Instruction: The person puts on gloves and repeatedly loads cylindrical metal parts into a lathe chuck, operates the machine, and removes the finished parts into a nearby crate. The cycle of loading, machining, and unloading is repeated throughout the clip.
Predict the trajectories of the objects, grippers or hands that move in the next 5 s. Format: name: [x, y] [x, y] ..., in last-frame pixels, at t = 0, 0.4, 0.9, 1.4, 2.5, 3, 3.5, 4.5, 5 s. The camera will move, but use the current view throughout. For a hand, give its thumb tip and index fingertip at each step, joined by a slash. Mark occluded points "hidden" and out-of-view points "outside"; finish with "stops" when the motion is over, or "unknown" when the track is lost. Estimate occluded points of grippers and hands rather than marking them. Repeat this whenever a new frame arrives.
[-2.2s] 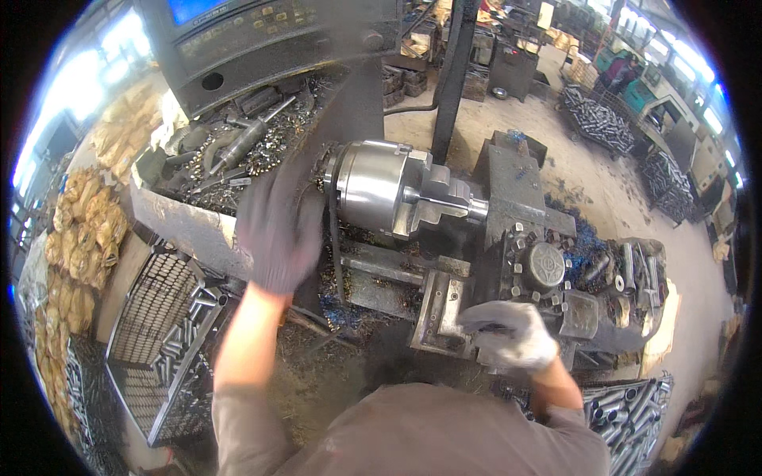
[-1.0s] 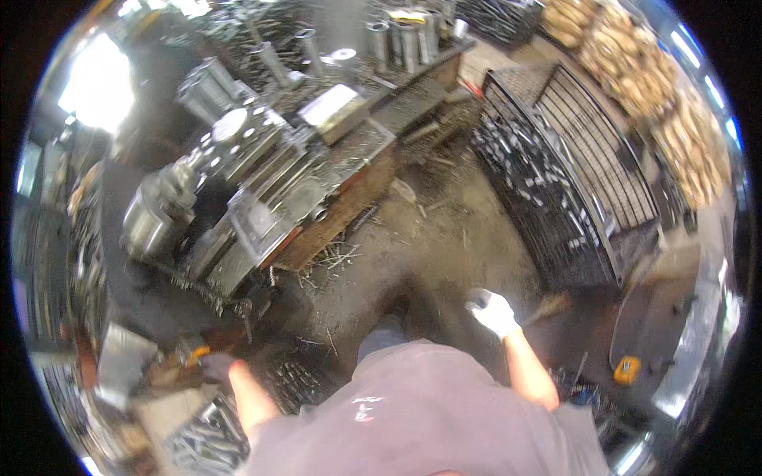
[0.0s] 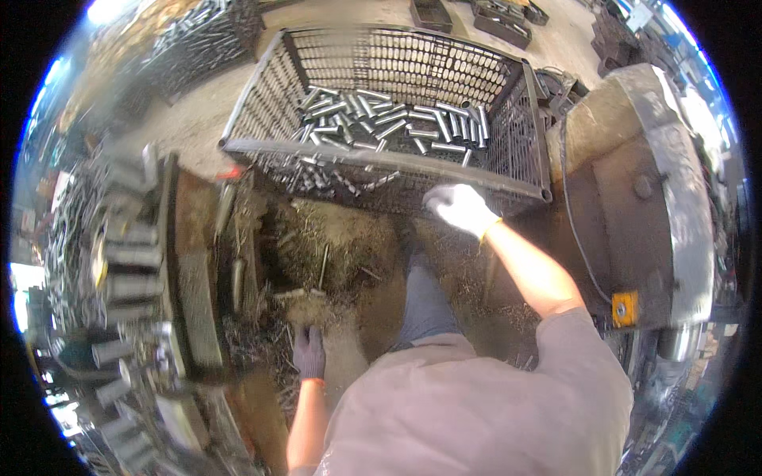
flared steel tube: hidden [423, 129] [418, 140] [398, 118] [106, 402] [112, 386] [108, 399] stops
flared steel tube: hidden hidden [421, 134] [401, 120] outside outside stops
left hand: [316, 331]/[312, 326] [340, 143]/[333, 139] [342, 151]/[332, 156] [343, 161]/[336, 156] outside [223, 468]/[212, 465] outside outside outside
right hand: [431, 205]/[428, 196] [427, 150]/[434, 137] [416, 148]/[414, 141] [408, 134]/[408, 128] [104, 410]/[94, 391] [110, 391]/[101, 374] [157, 451]/[146, 439] outside outside/[278, 467]

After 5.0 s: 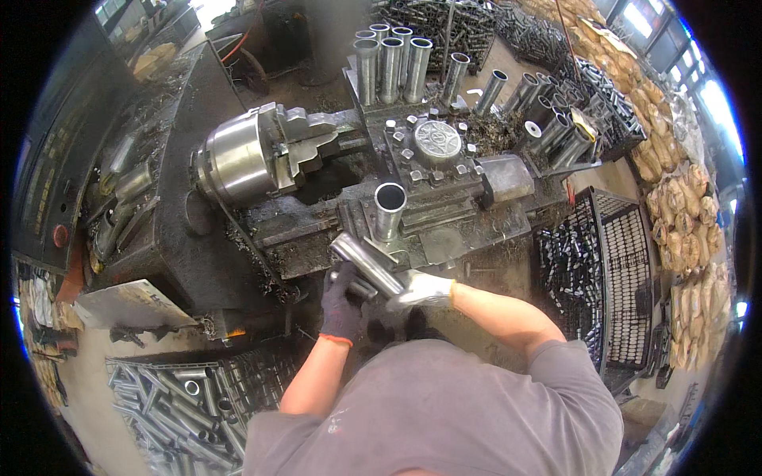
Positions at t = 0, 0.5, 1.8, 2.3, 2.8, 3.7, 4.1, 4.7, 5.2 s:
flared steel tube: [388, 212] [386, 207] [359, 114] [345, 136] [343, 133] [343, 130] [343, 130] hidden hidden
flared steel tube: [368, 264] [455, 230] [453, 236] [453, 236] [453, 236] [453, 236] [441, 242] outside outside
split steel sleeve: [357, 284] [391, 258] hidden hidden hidden hidden hidden hidden hidden
left hand: [347, 267]/[354, 260] [408, 222]/[379, 187] [281, 293]/[283, 283] [225, 356]/[234, 345] [235, 348]/[227, 345] [206, 263]/[180, 244] [394, 392]/[380, 384] outside [571, 457]/[577, 446]
right hand: [388, 310]/[391, 296] [439, 253]/[445, 237] [384, 112]/[374, 99] [366, 154]/[355, 135] [360, 140]/[355, 114] [509, 234]/[509, 211] [429, 260]/[431, 238] outside outside

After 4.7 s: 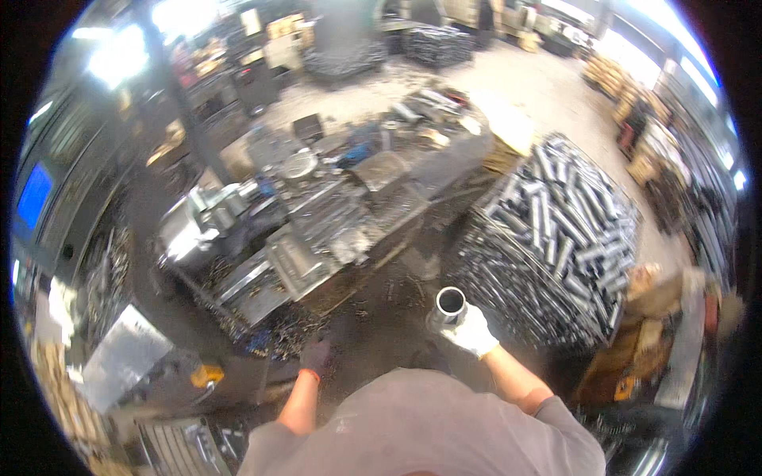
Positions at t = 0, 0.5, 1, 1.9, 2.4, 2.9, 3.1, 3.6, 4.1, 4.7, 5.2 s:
flared steel tube: [448, 309] [345, 224] [344, 218] [344, 218] [344, 218] [344, 218] [344, 218] [344, 218] [333, 220] [248, 264] [234, 160]
flared steel tube: [246, 190] [246, 190] [246, 190] [254, 195] [247, 158] [277, 275] [305, 276] [586, 178] hidden hidden hidden
split steel sleeve: hidden hidden hidden hidden [241, 162] [282, 278] [280, 297] [265, 308] [291, 299] [266, 262] [235, 166]
left hand: [335, 338]/[331, 334] [220, 401]/[215, 408] [234, 351]/[225, 356] [196, 217]/[170, 202] [195, 209]/[171, 196] [264, 268]/[279, 265] [262, 279]/[276, 271] [245, 291]/[258, 282] [269, 278]/[288, 274] [226, 258]/[246, 250] [273, 250]/[262, 242]
right hand: [431, 321]/[440, 303] [347, 244]/[344, 223] [265, 183]/[254, 183] [265, 203]/[268, 202] [273, 148]/[269, 138] [299, 299]/[311, 294] [342, 301]/[347, 289] [589, 192]/[592, 194] [330, 247]/[325, 223] [276, 262]/[283, 248] [267, 152]/[250, 140]

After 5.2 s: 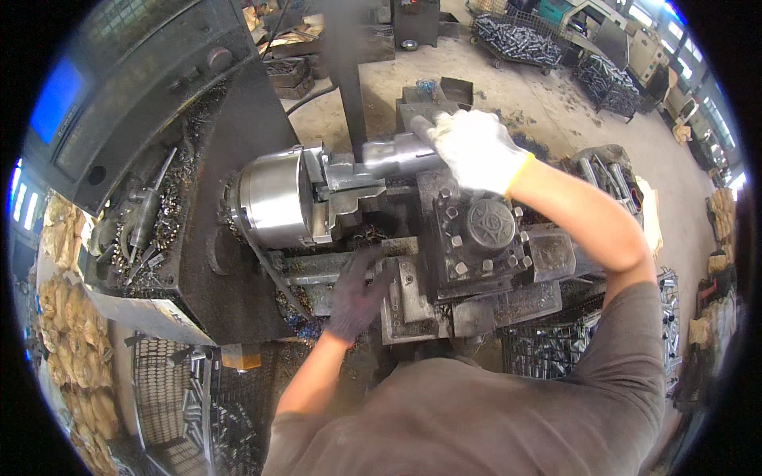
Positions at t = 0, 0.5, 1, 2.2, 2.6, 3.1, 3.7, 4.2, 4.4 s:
flared steel tube: [399, 157] [387, 182] [389, 179] hidden hidden hidden hidden hidden hidden
left hand: [384, 280]/[375, 259] [242, 377]/[253, 367] [250, 370]/[254, 366] [334, 403]/[322, 397] outside outside outside [194, 461]/[198, 460] [194, 461]/[200, 462]
right hand: [445, 167]/[430, 135] [406, 205]/[403, 183] [407, 191]/[390, 158] [381, 377]/[368, 365] outside outside [186, 406]/[185, 397] [229, 380]/[232, 373] [243, 375]/[247, 370]

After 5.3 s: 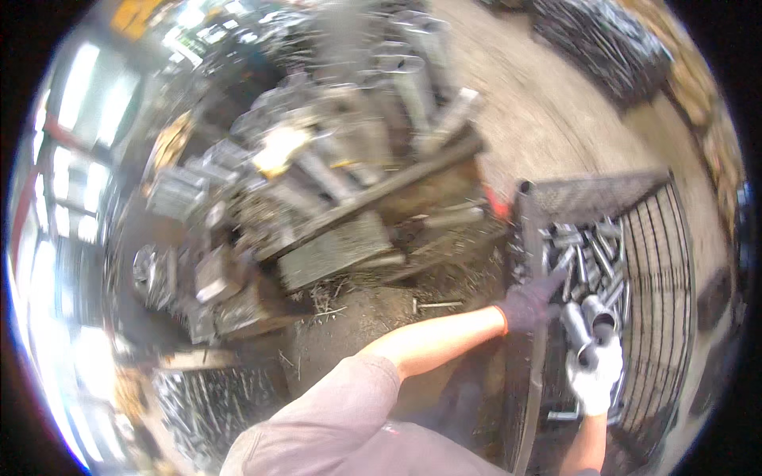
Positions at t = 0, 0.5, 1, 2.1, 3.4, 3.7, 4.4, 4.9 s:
flared steel tube: [165, 255] [165, 255] [165, 255] [165, 255] [190, 236] [141, 245] [214, 329] [195, 242]
flared steel tube: [579, 332] [208, 361] [124, 309] [171, 309] [174, 309] [174, 309] [174, 309] [174, 301]
flared steel tube: [599, 319] [207, 371] [182, 323] stops
split steel sleeve: hidden hidden hidden hidden hidden [145, 242] [210, 339] [189, 328]
left hand: [550, 312]/[556, 273] [239, 373]/[235, 349] [134, 305]/[127, 295] [190, 314]/[182, 294] [156, 265]/[143, 257] [150, 272]/[143, 264] [201, 325]/[209, 321] [187, 308]/[175, 289]
right hand: [578, 349]/[582, 331] [219, 374]/[217, 367] [187, 330]/[190, 317] [161, 223]/[160, 211] [195, 235]/[202, 218] [150, 256]/[142, 232] [219, 355]/[231, 344] [197, 261]/[204, 244]

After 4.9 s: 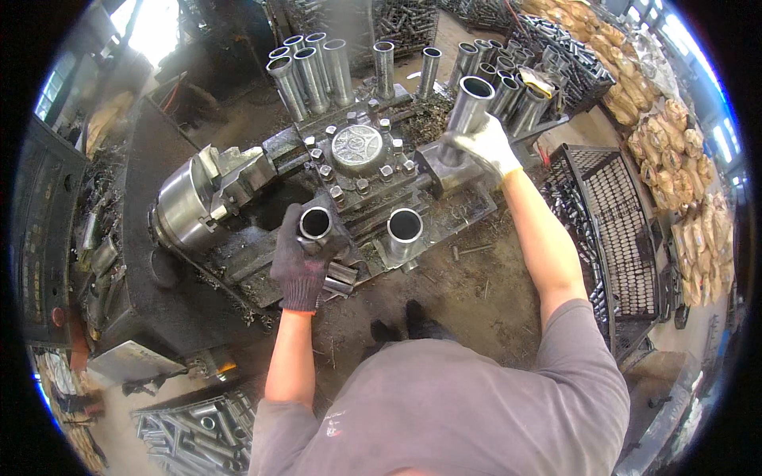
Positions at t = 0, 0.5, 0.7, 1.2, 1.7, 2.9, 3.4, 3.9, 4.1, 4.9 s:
flared steel tube: [466, 120] [445, 137] [445, 137] [445, 137] [445, 137] [445, 137] [445, 137] [459, 117] outside outside
flared steel tube: [314, 230] [270, 261] [287, 299] [288, 286] [277, 132] [277, 157] [277, 157] [277, 157] hidden hidden
split steel sleeve: [339, 280] [277, 292] [277, 320] [288, 278] [270, 141] hidden hidden hidden hidden hidden
left hand: [339, 242]/[300, 214] [258, 267]/[254, 252] [248, 299]/[256, 280] [238, 289]/[262, 258] [265, 284]/[266, 270] [190, 382]/[179, 390] [96, 274]/[67, 270] [369, 386]/[360, 382] [393, 430]/[383, 428] [570, 408]/[572, 402]
right hand: [448, 145]/[455, 129] [322, 297]/[294, 252] [304, 297]/[299, 274] [301, 297]/[314, 271] [314, 119]/[291, 100] [406, 84]/[397, 54] [504, 154]/[510, 134] [432, 111]/[445, 93] [304, 330]/[278, 293] outside

